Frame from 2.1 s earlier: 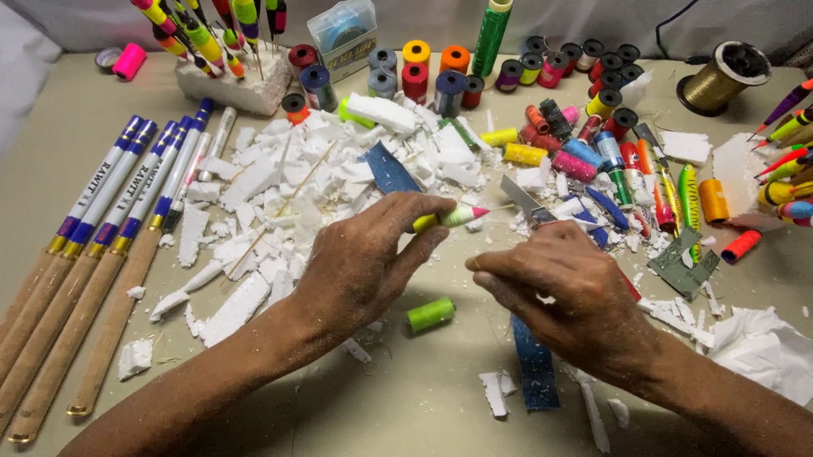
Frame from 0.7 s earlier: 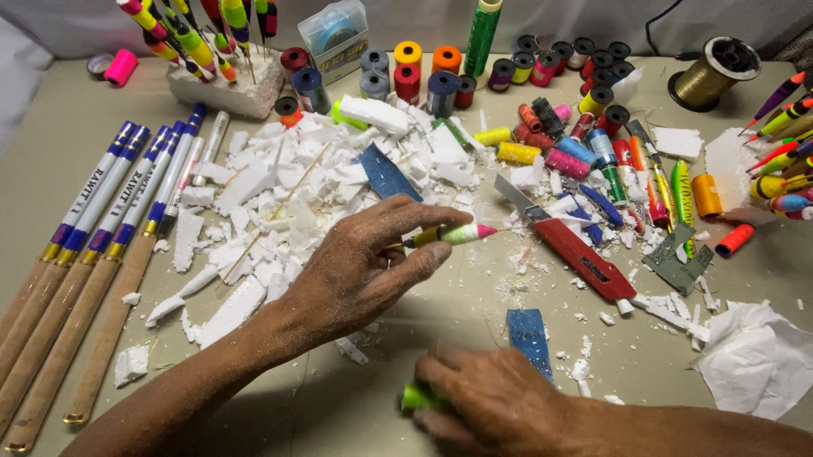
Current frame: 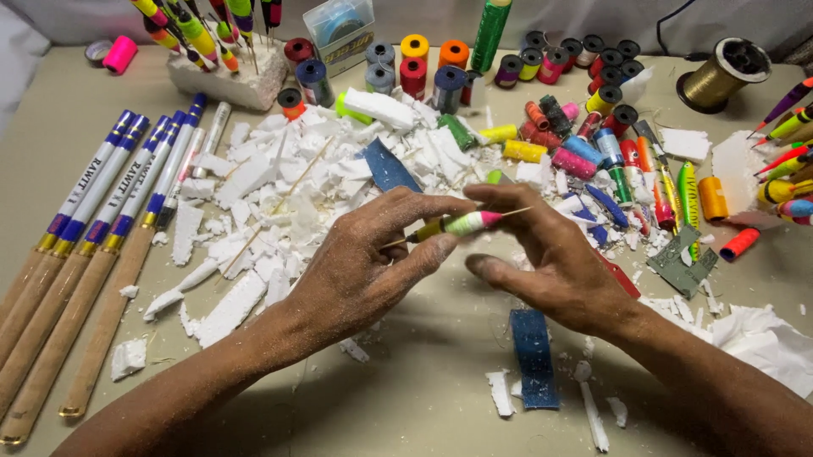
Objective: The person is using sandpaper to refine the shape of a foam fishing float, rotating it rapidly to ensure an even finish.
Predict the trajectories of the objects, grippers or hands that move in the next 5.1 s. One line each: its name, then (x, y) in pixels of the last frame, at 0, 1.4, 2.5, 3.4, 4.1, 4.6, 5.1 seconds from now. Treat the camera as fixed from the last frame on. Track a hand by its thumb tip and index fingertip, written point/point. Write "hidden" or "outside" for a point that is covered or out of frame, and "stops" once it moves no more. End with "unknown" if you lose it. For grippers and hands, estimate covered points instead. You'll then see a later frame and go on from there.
yellow, green and pink foam fishing float: (462, 223) (443, 222) (469, 260) (458, 251) (473, 272) (471, 262) (463, 246)
lime green thread spool: (493, 179) (508, 196) (508, 196) (498, 207) (497, 198) (493, 216) (485, 222)
left hand: (447, 239)/(471, 206) (428, 239)/(452, 208) (449, 278)/(486, 242) (443, 267)/(458, 241) (456, 284)/(477, 262) (453, 272)/(468, 255) (440, 256)/(461, 239)
right hand: (473, 268)/(464, 196) (502, 279)/(496, 257) (499, 251)/(491, 241) (498, 286)/(493, 267) (518, 242)/(501, 223) (519, 261)/(507, 246) (502, 294)/(487, 271)

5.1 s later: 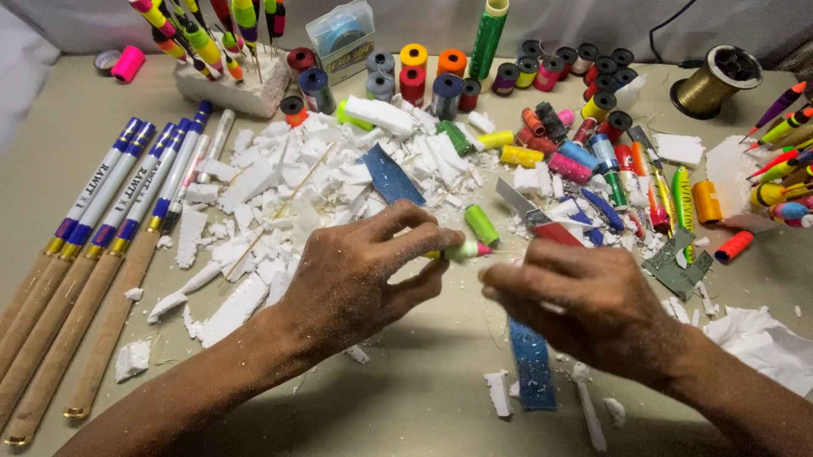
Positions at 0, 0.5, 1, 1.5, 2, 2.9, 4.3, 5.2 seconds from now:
yellow, green and pink foam fishing float: (460, 250) (465, 252) (468, 251) (467, 249) (479, 261) (464, 246) (474, 270) (453, 239)
lime green thread spool: (481, 226) (481, 224) (490, 229) (460, 238) (431, 247) hidden (474, 256) (463, 267)
left hand: (438, 260)/(458, 243) (437, 251)/(459, 248) (439, 250)/(461, 250) (444, 252)/(462, 246) (453, 255)/(477, 258) (456, 250)/(471, 249) (454, 277)/(475, 263) (441, 255)/(447, 230)
right hand: (499, 297)/(484, 274) (485, 317)/(477, 306) (482, 306)/(473, 297) (482, 291)/(471, 285) (495, 257)/(481, 244) (491, 309)/(480, 293) (500, 233)/(492, 223) (482, 284)/(472, 273)

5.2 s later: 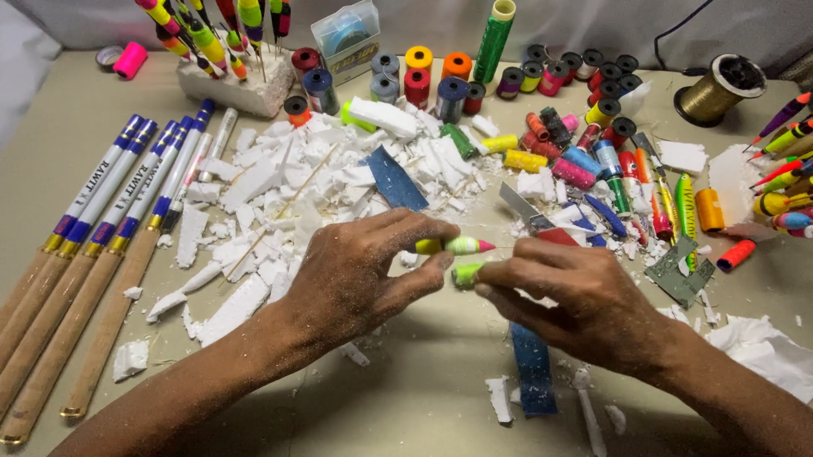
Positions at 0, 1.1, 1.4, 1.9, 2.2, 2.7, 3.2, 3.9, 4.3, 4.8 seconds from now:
yellow, green and pink foam fishing float: (457, 245) (457, 249) (475, 267) (472, 267) (451, 241) (451, 236) (450, 235) (467, 281) (457, 258) (457, 248)
lime green thread spool: (467, 274) (479, 263) (458, 331) (429, 390) (408, 393) (400, 380) (397, 377) (416, 353) (420, 369) (419, 368)
left hand: (446, 261)/(452, 236) (449, 262)/(455, 237) (462, 280)/(473, 255) (460, 276)/(469, 260) (444, 252)/(449, 230) (441, 246)/(449, 226) (439, 244)/(446, 225) (459, 287)/(468, 269) (450, 267)/(457, 246) (448, 261)/(454, 238)
right hand: (487, 291)/(476, 280) (485, 300)/(471, 288) (495, 271)/(481, 255) (491, 252)/(482, 246) (494, 274)/(480, 261) (489, 288)/(475, 279) (479, 295)/(468, 282) (501, 253)/(487, 239) (499, 269)/(483, 254) (499, 268)/(483, 248)

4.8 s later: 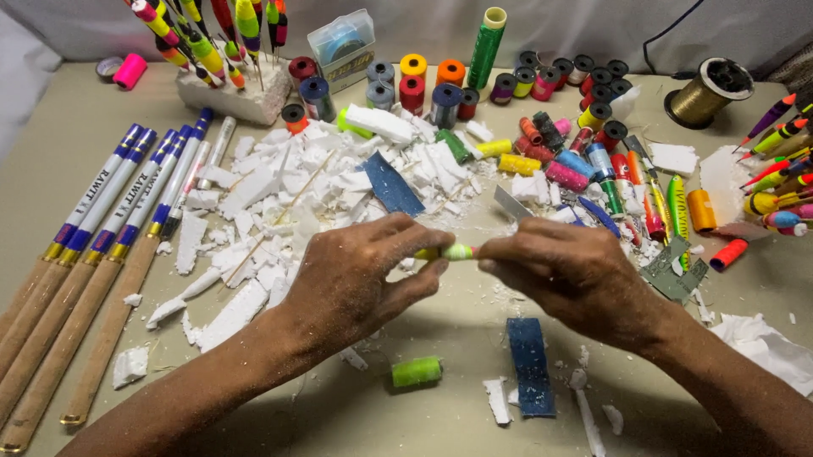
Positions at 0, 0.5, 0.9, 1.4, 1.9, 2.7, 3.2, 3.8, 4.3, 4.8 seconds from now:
yellow, green and pink foam fishing float: (452, 253) (452, 240) (458, 252) (464, 267) (465, 263) (445, 239) (451, 242) stops
lime green thread spool: (417, 372) (421, 369) (462, 405) (453, 447) hidden hidden (458, 441) (464, 435) (464, 425) (467, 426)
left hand: (443, 265)/(449, 243) (441, 251)/(450, 233) (447, 268)/(457, 248) (448, 280)/(459, 270) (457, 276)/(466, 258) (439, 254)/(445, 228) (441, 259)/(449, 232) (441, 260)/(449, 235) (440, 262)/(439, 231) (444, 264)/(439, 242)
right hand: (493, 272)/(477, 253) (476, 304)/(465, 292) (482, 280)/(467, 272) (491, 264)/(480, 257) (485, 270)/(468, 262) (474, 307)/(459, 294) (473, 306)/(460, 294) (480, 295)/(466, 288) (472, 304)/(465, 295) (470, 308)/(461, 299)

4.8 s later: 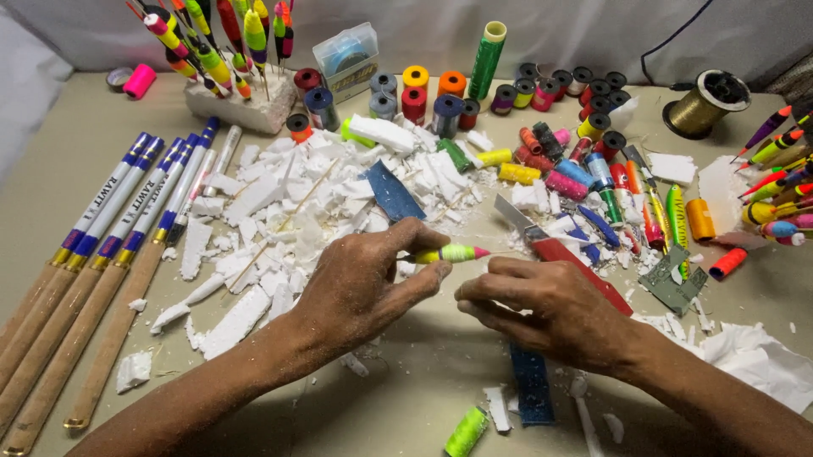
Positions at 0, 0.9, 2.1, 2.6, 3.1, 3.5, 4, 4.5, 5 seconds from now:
yellow, green and pink foam fishing float: (451, 254) (463, 277) (449, 255) (454, 249) (459, 259) (472, 281) (473, 285) (476, 285) (471, 279)
lime green thread spool: (466, 432) (476, 426) (468, 410) (470, 412) (465, 381) (467, 379) (477, 390) (489, 389) (493, 362)
left hand: (443, 270)/(438, 248) (454, 289)/(460, 280) (440, 262)/(446, 258) (445, 265)/(451, 246) (450, 277)/(451, 255) (460, 296)/(461, 276) (462, 297)/(464, 275) (462, 300)/(468, 276) (460, 294)/(464, 270)
right hand: (469, 314)/(460, 305) (481, 275)/(468, 263) (465, 308)/(454, 301) (468, 306)/(457, 297) (474, 286)/(465, 284) (487, 254)/(478, 244) (486, 249)/(479, 242) (482, 260)/(473, 256) (485, 258)/(473, 243)

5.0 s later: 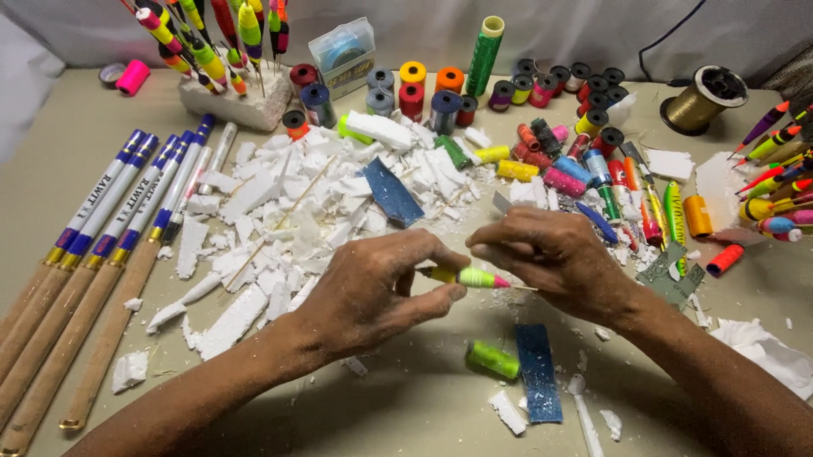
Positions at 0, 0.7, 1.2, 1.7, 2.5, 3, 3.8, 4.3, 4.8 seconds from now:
yellow, green and pink foam fishing float: (470, 277) (450, 242) (458, 251) (465, 264) (447, 249) (442, 245) (461, 253) (452, 244) (447, 237)
lime green thread spool: (492, 361) (463, 349) (445, 346) (452, 339) (431, 320) (431, 319) (455, 330) (440, 340) (445, 343)
left hand: (459, 292)/(462, 269) (440, 258)/(440, 238) (449, 270)/(447, 247) (448, 280)/(455, 262) (439, 261)/(439, 242) (430, 257)/(431, 238) (458, 272)/(454, 247) (443, 263)/(441, 242) (439, 253)/(437, 232)
right hand: (483, 256)/(471, 241) (469, 283)/(455, 273) (474, 285)/(463, 276) (481, 276)/(467, 265) (479, 293)/(467, 285) (468, 306)/(455, 293) (470, 290)/(449, 275) (460, 302)/(451, 294) (461, 302)/(451, 293)

